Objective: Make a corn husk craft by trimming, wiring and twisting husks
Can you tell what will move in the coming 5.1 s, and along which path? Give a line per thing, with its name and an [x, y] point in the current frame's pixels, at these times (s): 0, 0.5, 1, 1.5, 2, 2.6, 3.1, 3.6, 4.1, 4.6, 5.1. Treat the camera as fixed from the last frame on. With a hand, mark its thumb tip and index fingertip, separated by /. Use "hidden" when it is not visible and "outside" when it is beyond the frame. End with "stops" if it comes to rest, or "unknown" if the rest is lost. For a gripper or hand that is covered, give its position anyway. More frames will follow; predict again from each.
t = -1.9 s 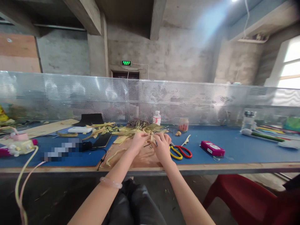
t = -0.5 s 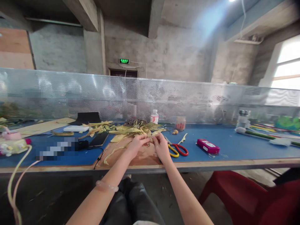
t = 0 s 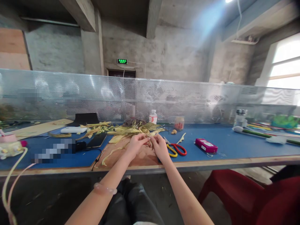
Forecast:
left hand: [150, 138]/[150, 139] [145, 135]/[144, 136] [149, 138]/[147, 139] [150, 140]/[150, 142] [149, 139]/[149, 140] [145, 137]/[142, 137] [147, 138]/[144, 137] [148, 140]/[146, 136] [150, 141]/[150, 133] stops
right hand: [152, 136]/[152, 140] [151, 140]/[150, 137] [152, 138]/[150, 138] [152, 138]/[151, 139] [152, 138]/[152, 135] [149, 140]/[148, 139] [150, 139]/[149, 141] [151, 138]/[150, 143] [150, 139]/[150, 139] [153, 138]/[150, 140] [153, 138]/[154, 134]

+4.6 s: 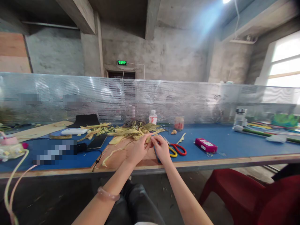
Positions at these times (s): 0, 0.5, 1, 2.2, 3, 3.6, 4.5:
left hand: [150, 142]/[153, 134] [150, 142]/[151, 135] [148, 137]/[147, 132] [150, 139]/[149, 135] [142, 134]/[146, 136] [142, 134]/[144, 137] [140, 135]/[141, 137]
right hand: [153, 138]/[150, 141] [153, 138]/[153, 134] [155, 136]/[153, 132] [153, 140]/[157, 127] [151, 141]/[150, 130] [151, 142]/[150, 130] [149, 147]/[149, 129]

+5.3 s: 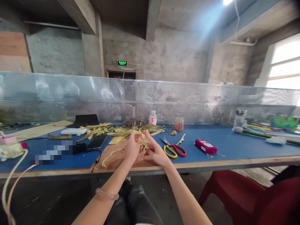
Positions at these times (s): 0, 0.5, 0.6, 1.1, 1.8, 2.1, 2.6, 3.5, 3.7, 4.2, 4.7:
corn husk and wire craft piece: [143, 142] [141, 139] [141, 139] [139, 141] [138, 142] [139, 142] [138, 143] [138, 140] stops
left hand: [141, 136]/[140, 135] [135, 134]/[133, 130] [134, 133]/[132, 128] [131, 133]/[126, 129] [139, 134]/[143, 138] [136, 134]/[139, 140] [134, 135]/[137, 141] [131, 130]/[133, 137] [131, 130]/[131, 136] [128, 129]/[130, 136] [129, 132]/[131, 141]
right hand: [146, 149]/[146, 132] [145, 151]/[149, 131] [145, 151]/[149, 132] [143, 146]/[142, 134] [143, 146]/[138, 131] [140, 148]/[140, 131] [137, 153]/[140, 131] [144, 151]/[140, 129] [143, 148]/[138, 128] [143, 148]/[136, 134] [142, 156]/[140, 135]

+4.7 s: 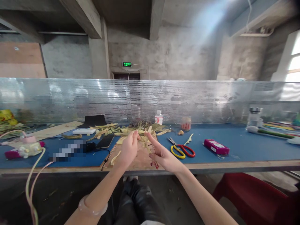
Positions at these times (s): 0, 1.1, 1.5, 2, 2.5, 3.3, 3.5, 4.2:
corn husk and wire craft piece: [144, 139] [145, 140] [145, 140] [147, 142] [144, 140] [142, 146] stops
left hand: [137, 132]/[138, 140] [140, 136]/[141, 142] [142, 140]/[142, 149] [143, 141]/[143, 151] [140, 139]/[141, 145] [142, 143]/[143, 150] [141, 144]/[141, 152] [142, 141]/[141, 149]
right hand: [150, 155]/[147, 134] [148, 146]/[146, 148] [149, 146]/[146, 150] [152, 149]/[150, 153] [148, 150]/[146, 149] [144, 151]/[143, 147] [142, 152]/[142, 149] [150, 154]/[146, 152]

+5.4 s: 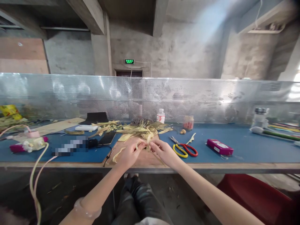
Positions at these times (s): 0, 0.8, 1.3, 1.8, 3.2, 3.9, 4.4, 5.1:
left hand: [144, 143]/[146, 147] [149, 148]/[148, 150] [145, 143]/[146, 148] [146, 146]/[146, 147] [148, 149]/[148, 151] [149, 146]/[150, 150] [148, 142]/[148, 144] [150, 143]/[150, 147]
right hand: [151, 143]/[149, 149] [148, 139]/[150, 143] [150, 149]/[149, 154] [153, 148]/[151, 150] [152, 156]/[150, 155] [156, 147]/[153, 152] [152, 139]/[152, 144] [161, 140]/[157, 145]

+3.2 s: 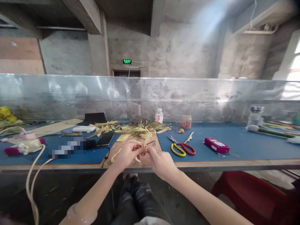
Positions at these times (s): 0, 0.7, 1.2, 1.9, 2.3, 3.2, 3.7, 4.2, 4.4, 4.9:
corn husk and wire craft piece: [146, 146] [148, 146] [148, 144] [152, 145] [152, 147] [148, 143] [144, 148] [147, 151] [147, 151] [147, 156]
left hand: [147, 148]/[147, 150] [147, 146]/[148, 150] [147, 142]/[147, 144] [148, 143]/[149, 147] [148, 147]/[149, 151] [144, 139]/[143, 142] unknown
right hand: [151, 156]/[149, 154] [154, 147]/[152, 151] [151, 138]/[151, 143] [159, 139]/[156, 145] [160, 140]/[158, 149] [155, 135]/[152, 143] [148, 155]/[145, 156] [152, 160]/[147, 158] [151, 159]/[148, 157] [149, 151]/[149, 154]

